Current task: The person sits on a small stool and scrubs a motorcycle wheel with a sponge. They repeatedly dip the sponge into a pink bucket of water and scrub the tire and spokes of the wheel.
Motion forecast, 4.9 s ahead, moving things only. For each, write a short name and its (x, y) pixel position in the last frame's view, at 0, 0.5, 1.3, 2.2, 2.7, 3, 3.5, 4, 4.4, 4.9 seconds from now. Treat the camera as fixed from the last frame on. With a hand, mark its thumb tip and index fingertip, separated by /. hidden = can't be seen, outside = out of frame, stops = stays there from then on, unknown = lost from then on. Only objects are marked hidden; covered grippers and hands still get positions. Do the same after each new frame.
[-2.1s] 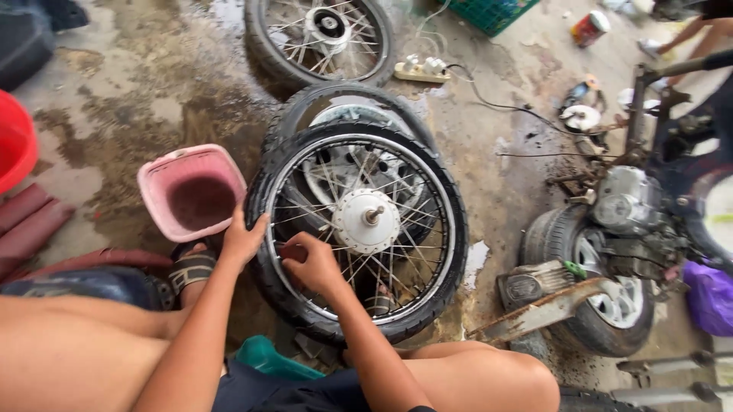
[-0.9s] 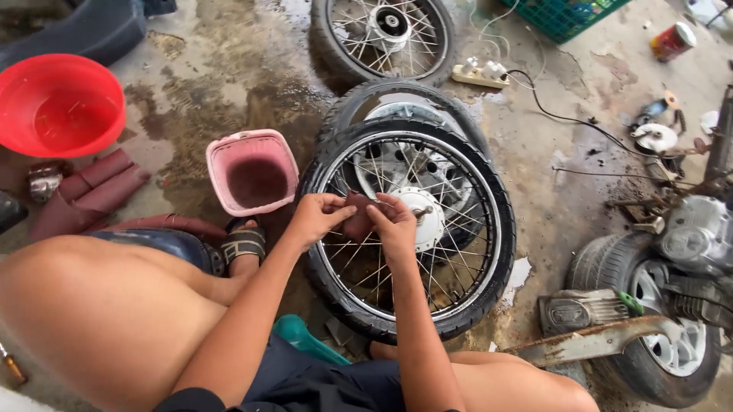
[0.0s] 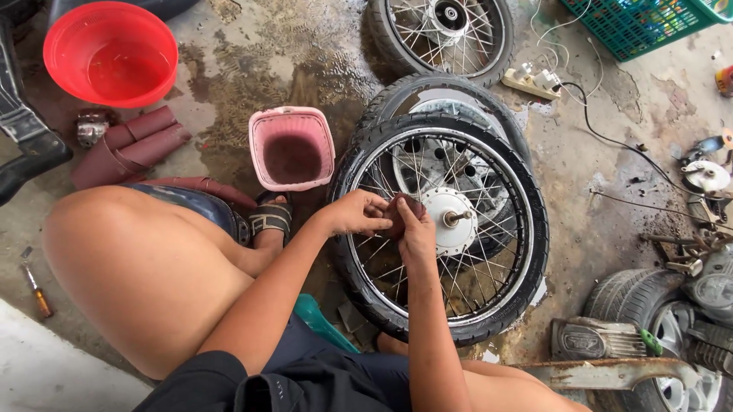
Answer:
maroon scrubbing pad: (402, 214) (396, 215) (361, 233) (368, 192) (363, 205) (364, 202) (364, 210) (370, 186) (368, 195) (366, 204)
left hand: (394, 227)/(395, 212) (388, 230)/(385, 211) (354, 182)/(332, 173) stops
right hand: (400, 199)/(400, 200) (395, 202)/(395, 204) (356, 237)/(356, 234) (357, 193)/(360, 193) (358, 195)/(361, 194) (361, 192)/(364, 191) (359, 203)/(361, 198) (370, 177)/(371, 175) (364, 188)/(365, 186) (369, 197)/(364, 196)

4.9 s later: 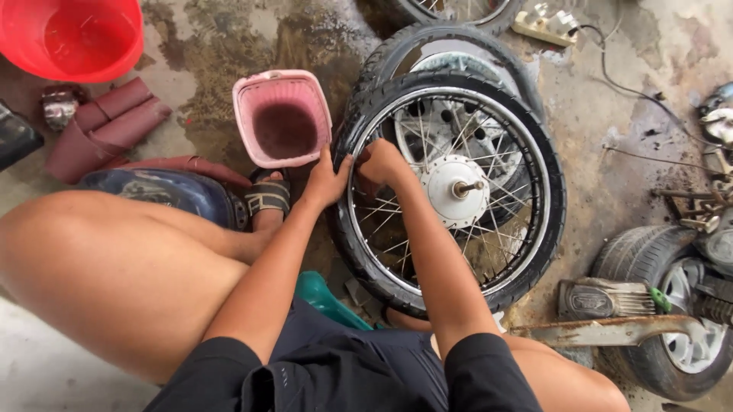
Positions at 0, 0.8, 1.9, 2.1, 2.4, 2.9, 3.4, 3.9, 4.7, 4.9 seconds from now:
maroon scrubbing pad: (365, 175) (366, 177) (389, 201) (388, 205) (387, 195) (378, 181) (363, 196) (363, 210) (362, 213) (359, 199)
left hand: (352, 152)/(329, 142) (352, 152)/(330, 142) (283, 130)/(275, 136) (284, 135)/(278, 143) (354, 88)/(347, 104) (359, 112)/(343, 88) (342, 151)/(323, 141) (346, 169)/(322, 150) (346, 163)/(322, 143) (346, 163)/(323, 143)
right hand: (368, 168)/(362, 165) (361, 169)/(360, 166) (385, 193)/(386, 194) (388, 198)/(386, 198) (386, 185)/(384, 186) (377, 173)/(377, 171) (357, 188)/(358, 184) (359, 210)/(358, 209) (359, 211)/(356, 211) (358, 197)/(352, 197)

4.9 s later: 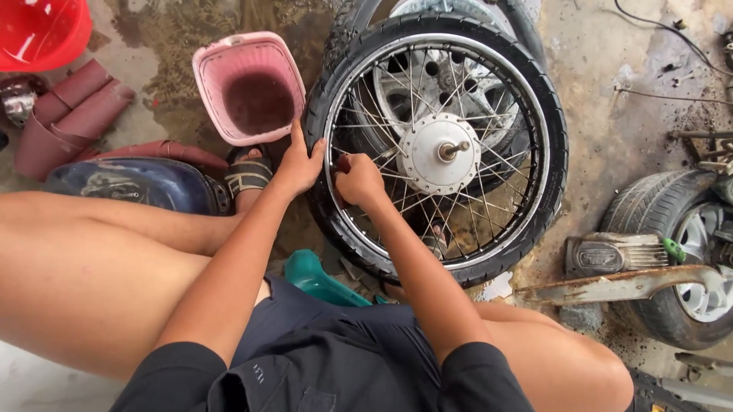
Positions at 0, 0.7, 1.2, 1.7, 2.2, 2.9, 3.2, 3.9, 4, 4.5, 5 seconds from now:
maroon scrubbing pad: (341, 175) (341, 173) (345, 181) (339, 172) (340, 170) (344, 172) (340, 170) (342, 168) (343, 166) (340, 160) (379, 160)
left hand: (322, 137)/(296, 117) (323, 140)/(297, 117) (324, 139)/(297, 116) (325, 141)/(298, 118) (322, 140)/(298, 118) (324, 135)/(298, 112) (324, 136)/(300, 115) (327, 138)/(304, 114) (327, 137)/(304, 113) (327, 131)/(304, 109) (274, 95)/(263, 110)
right hand: (339, 174)/(334, 174) (336, 174)/(335, 173) (340, 186)/(341, 182) (338, 173)/(335, 171) (340, 172)/(336, 171) (342, 175)/(340, 174) (340, 170)/(338, 171) (342, 166)/(342, 170) (344, 166)/(341, 169) (340, 164)/(337, 165) (371, 153)/(376, 166)

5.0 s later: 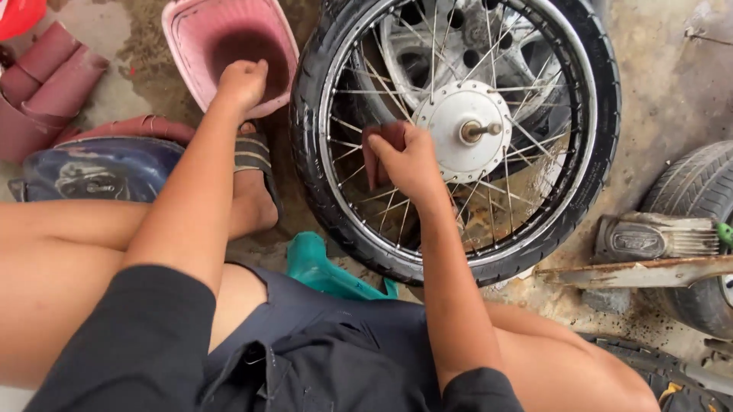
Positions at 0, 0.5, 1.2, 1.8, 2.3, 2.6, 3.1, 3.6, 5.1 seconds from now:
maroon scrubbing pad: (383, 149) (385, 152) (373, 136) (373, 135) (367, 136) (372, 133) (373, 137) (385, 139) (336, 159)
spoked motorcycle wheel with white hub: (458, 130) (458, 130) (465, 130) (461, 135) (443, 133) (447, 139) (450, 146) (450, 154) (447, 141)
left hand: (262, 60)/(250, 80) (308, 53)/(297, 67) (313, 147)/(305, 129) (329, 134)/(293, 76) (327, 139)/(282, 71) (335, 147)/(290, 71) (345, 117)/(339, 69) (345, 65)/(346, 24) (331, 104)/(294, 67)
right hand: (372, 139)/(379, 156) (371, 148)/(375, 155) (361, 127)/(363, 130) (367, 128)/(369, 128) (357, 126)/(363, 127) (362, 134)/(367, 123) (365, 136)/(367, 123) (379, 131)/(378, 118) (331, 166)/(332, 162)

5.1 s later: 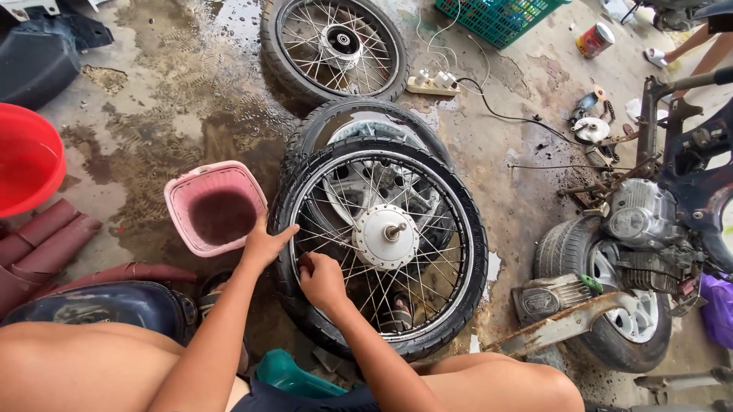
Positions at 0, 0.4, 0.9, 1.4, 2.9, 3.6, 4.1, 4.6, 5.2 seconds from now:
maroon scrubbing pad: (306, 263) (307, 276) (302, 261) (306, 257) (308, 272) (304, 242) (305, 243) (303, 248) (314, 268)
left hand: (299, 225)/(268, 207) (295, 220)/(270, 212) (296, 222)/(274, 220) (291, 212)/(282, 217) (294, 218)/(276, 216) (291, 215)/(274, 216) (289, 218)/(273, 219) (291, 217)/(277, 219) (291, 215)/(273, 213)
right hand: (302, 268)/(302, 266) (308, 280)/(307, 285) (303, 261)/(301, 270) (298, 257)/(300, 262) (308, 279)/(308, 275) (297, 246)/(296, 242) (299, 249)/(298, 246) (300, 251)/(299, 248) (304, 270)/(303, 268)

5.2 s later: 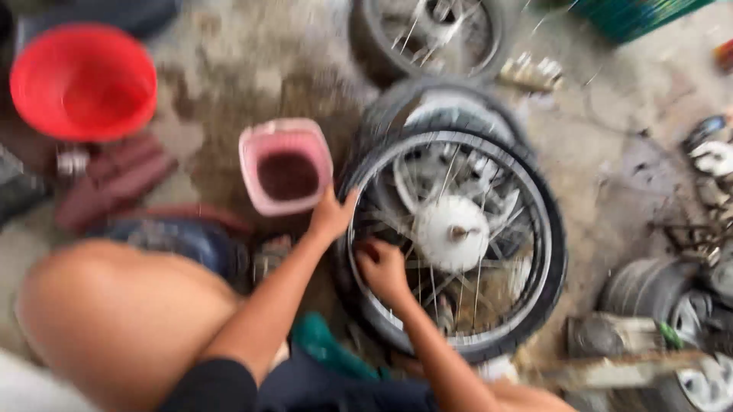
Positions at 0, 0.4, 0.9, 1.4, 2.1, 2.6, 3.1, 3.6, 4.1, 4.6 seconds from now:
maroon scrubbing pad: (368, 248) (365, 241) (361, 227) (363, 211) (363, 225) (364, 241) stops
spoked motorcycle wheel with white hub: (450, 238) (451, 227) (455, 222) (452, 232) (447, 242) stops
left hand: (354, 189)/(335, 183) (355, 186)/(342, 185) (358, 180)/(343, 181) (359, 183)/(339, 181) (350, 212)/(330, 209) (352, 223)/(329, 220) (358, 221)/(332, 208) (362, 215)/(327, 194) (361, 213)/(329, 199) (358, 204)/(335, 200)
right hand: (358, 249)/(357, 246) (352, 241)/(356, 234) (356, 230)/(354, 228) (361, 215)/(358, 212) (359, 231)/(358, 225) (363, 248)/(357, 237) (362, 253)/(356, 243) (359, 247)/(357, 237) (357, 251)/(355, 240) (363, 251)/(358, 249)

